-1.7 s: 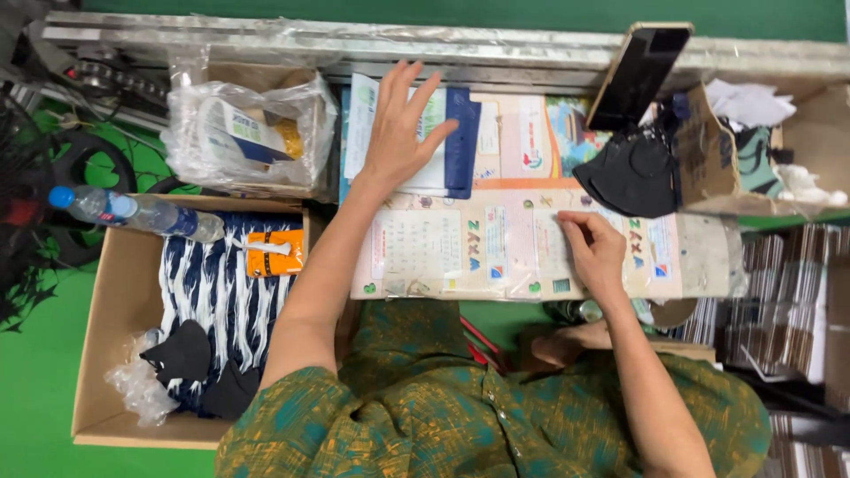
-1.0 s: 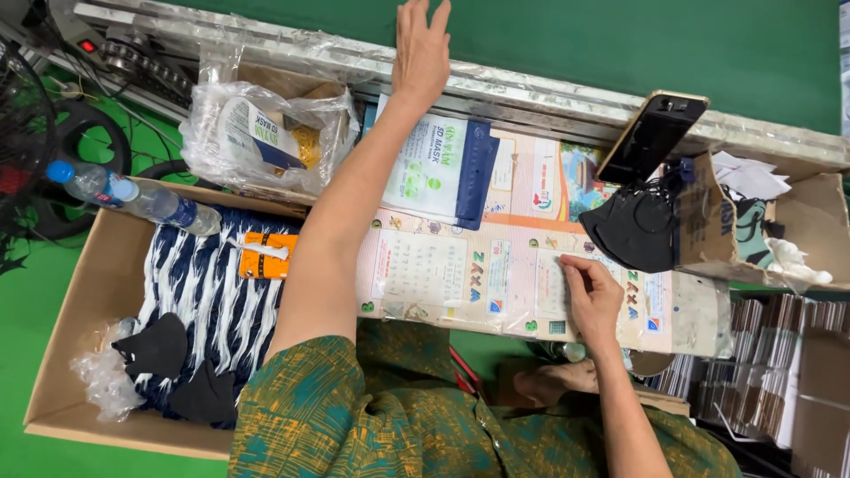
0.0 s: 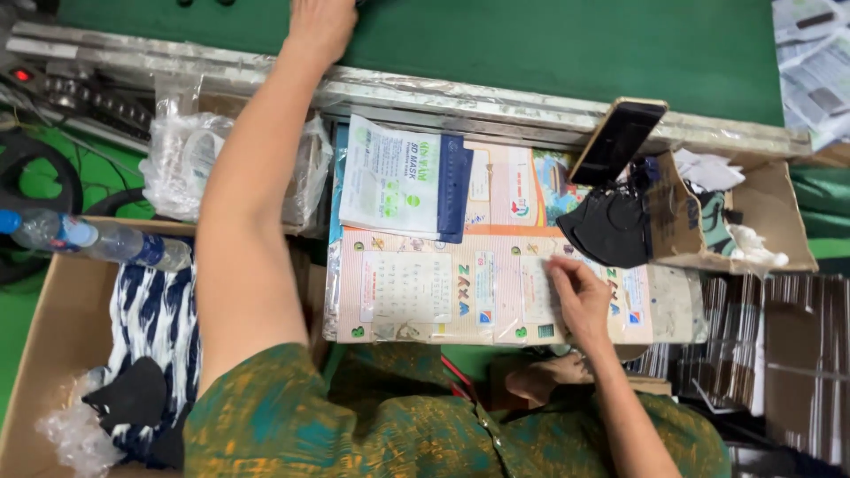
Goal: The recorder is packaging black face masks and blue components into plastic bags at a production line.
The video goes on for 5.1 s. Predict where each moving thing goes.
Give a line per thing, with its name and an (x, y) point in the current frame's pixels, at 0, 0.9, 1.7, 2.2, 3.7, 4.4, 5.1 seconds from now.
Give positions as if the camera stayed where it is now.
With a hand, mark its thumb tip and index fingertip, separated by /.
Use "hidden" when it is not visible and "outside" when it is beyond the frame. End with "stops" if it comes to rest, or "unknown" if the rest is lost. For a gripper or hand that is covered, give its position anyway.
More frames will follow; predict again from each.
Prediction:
stack of black face masks: hidden (661, 287) (525, 309) (535, 323) (560, 268) (611, 310) hidden
white and blue mask pouch: (402, 179) (402, 179) (402, 179) (402, 179) (544, 246) (604, 345) (668, 356)
right hand: (555, 270)/(557, 256) (651, 298)/(677, 287) (511, 326)/(529, 307) (515, 321)/(553, 267) (556, 278)/(585, 256) (583, 341)/(591, 316) (635, 356)/(654, 338)

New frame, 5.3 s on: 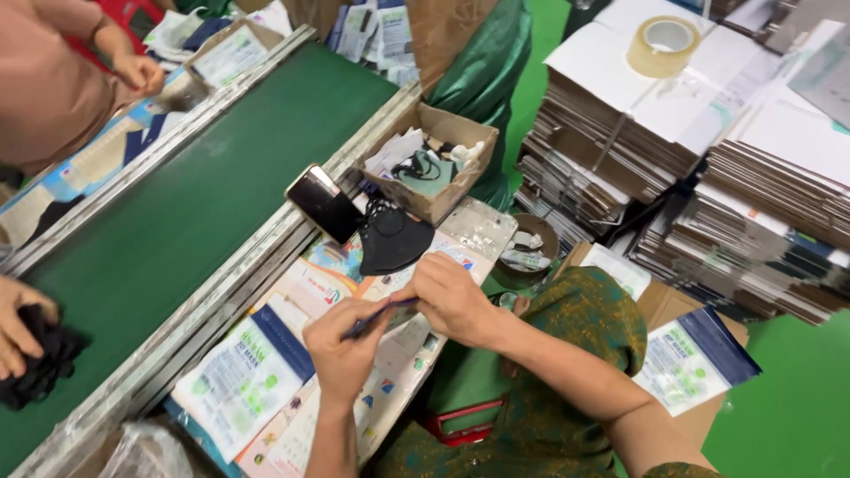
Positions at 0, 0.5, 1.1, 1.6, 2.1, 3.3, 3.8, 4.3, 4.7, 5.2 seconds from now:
white and blue mask pouch: (385, 315) (378, 338) (376, 331) (371, 341) (347, 330) (289, 295) (357, 31) stops
stack of black face masks: hidden hidden hidden outside outside outside outside outside (17, 362) (92, 315)
left hand: (390, 312)/(384, 303) (389, 318)/(378, 318) (390, 326)/(380, 309) (386, 324)/(372, 322) (342, 323)/(333, 305) (199, 338)/(103, 334) (216, 324)/(192, 308) (161, 284)/(153, 266) unknown
right hand: (411, 308)/(398, 295) (401, 318)/(393, 301) (413, 313)/(397, 308) (417, 304)/(398, 301) (403, 292)/(396, 290) (337, 225)/(343, 234) (399, 202)/(392, 213) (394, 246)/(393, 238) (381, 286)/(379, 275) (365, 276)/(357, 255)

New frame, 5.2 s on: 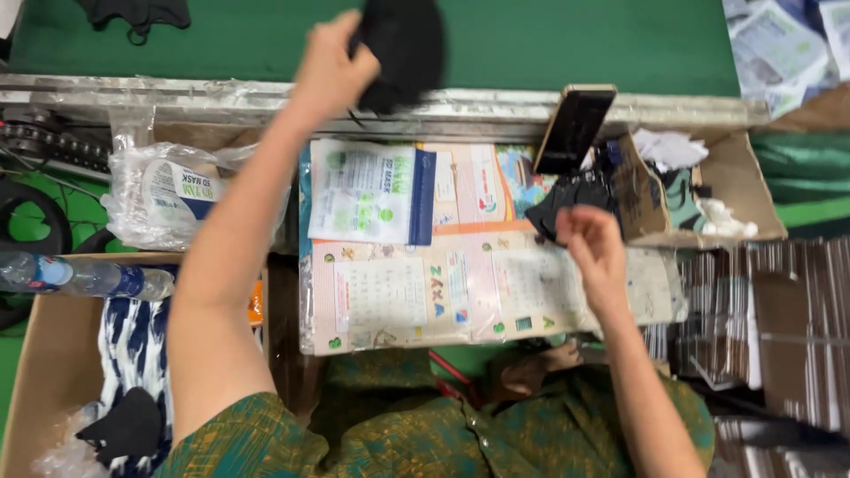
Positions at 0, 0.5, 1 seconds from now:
stack of black face masks: (400, 50) (578, 350) (575, 293)
left hand: (369, 47)/(368, 32) (505, 251)/(504, 210) (502, 292)/(501, 212)
right hand: (568, 236)/(575, 210) (591, 294)/(598, 242) (577, 245)/(601, 220)

